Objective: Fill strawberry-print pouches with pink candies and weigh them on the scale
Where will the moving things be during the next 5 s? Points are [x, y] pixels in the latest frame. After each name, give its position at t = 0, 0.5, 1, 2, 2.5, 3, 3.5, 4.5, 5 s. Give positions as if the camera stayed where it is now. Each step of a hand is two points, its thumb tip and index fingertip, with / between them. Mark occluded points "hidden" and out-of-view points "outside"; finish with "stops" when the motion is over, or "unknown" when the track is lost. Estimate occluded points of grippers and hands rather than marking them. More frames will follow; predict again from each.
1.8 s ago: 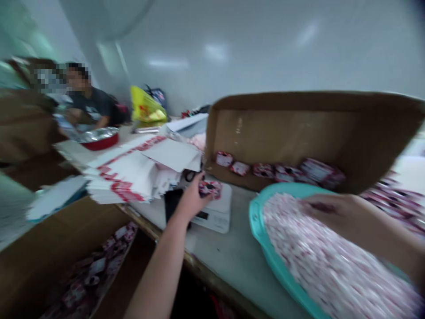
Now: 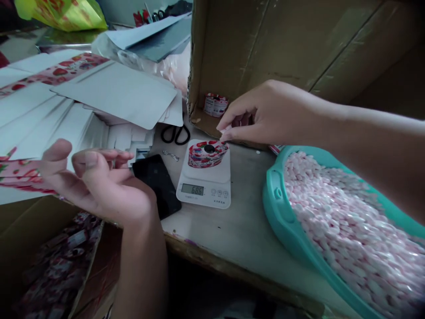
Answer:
pink candy: [222, 139] [212, 144] hidden hidden hidden hidden hidden hidden hidden
left hand: [101, 167]/[75, 151] [125, 151]/[104, 138] [136, 146]/[120, 134] [136, 136]/[137, 138] [154, 137]/[150, 136] [161, 141]/[154, 132] [160, 141]/[154, 134] [164, 142]/[156, 135] [168, 143]/[160, 135]
right hand: [225, 133]/[221, 136] [223, 138]/[213, 143] [311, 186]/[300, 188] unknown

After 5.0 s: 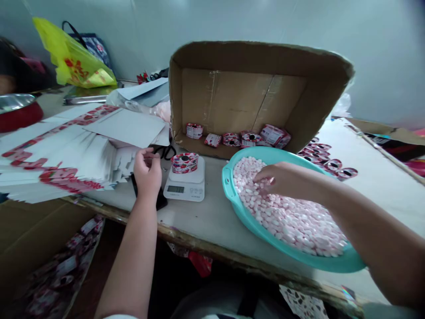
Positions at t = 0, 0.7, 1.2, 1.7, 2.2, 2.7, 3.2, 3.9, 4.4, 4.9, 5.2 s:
right hand: [264, 189]/[253, 186] [240, 157]/[235, 161] [183, 157]/[179, 159] [189, 157]/[179, 157] [194, 152]/[175, 159] [263, 187]/[253, 188] unknown

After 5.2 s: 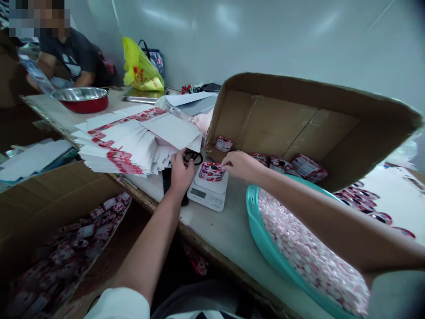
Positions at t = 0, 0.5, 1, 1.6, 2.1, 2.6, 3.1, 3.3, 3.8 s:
right hand: [227, 167]/[223, 170] [236, 168]/[222, 168] [276, 217]/[268, 209] [282, 212]/[277, 213] [222, 158]/[220, 157] [214, 166]/[213, 162] [217, 161]/[217, 158] [236, 160]/[233, 159] [267, 185]/[257, 183]

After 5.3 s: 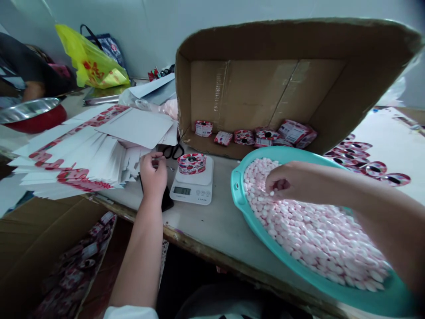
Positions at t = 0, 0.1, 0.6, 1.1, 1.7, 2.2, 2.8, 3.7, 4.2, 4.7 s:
left hand: [162, 157]/[161, 155] [162, 158]/[161, 155] [163, 157]/[159, 151] [162, 157]/[158, 153] [162, 160]/[153, 153] [164, 159]/[157, 152] [170, 159]/[170, 156] [166, 157]/[161, 151] [168, 155]/[162, 151] [192, 168]/[184, 151]
right hand: [275, 194]/[275, 197] [275, 192]/[276, 194] [278, 176]/[277, 177] [268, 173]/[267, 173] [191, 158]/[185, 157] [275, 183]/[261, 185] [278, 197]/[273, 200] [194, 153]/[189, 155] [275, 159]/[267, 167] [276, 161]/[270, 164]

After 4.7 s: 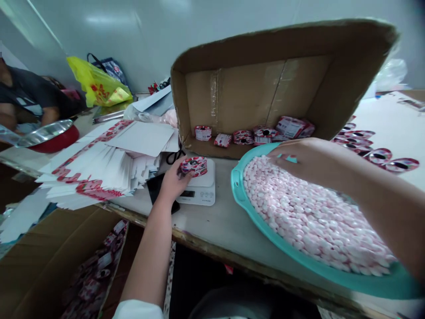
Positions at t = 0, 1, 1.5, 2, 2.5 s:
strawberry-print pouch: [264, 135] [264, 135] [264, 135] [262, 130] [270, 116]
left hand: [194, 170]/[186, 154] [325, 215]/[323, 197] [329, 213]/[328, 203] [329, 213]/[310, 203] [323, 207]/[312, 198]
right hand: [273, 156]/[269, 160] outside outside [258, 131]/[259, 126] [273, 126]/[272, 105]

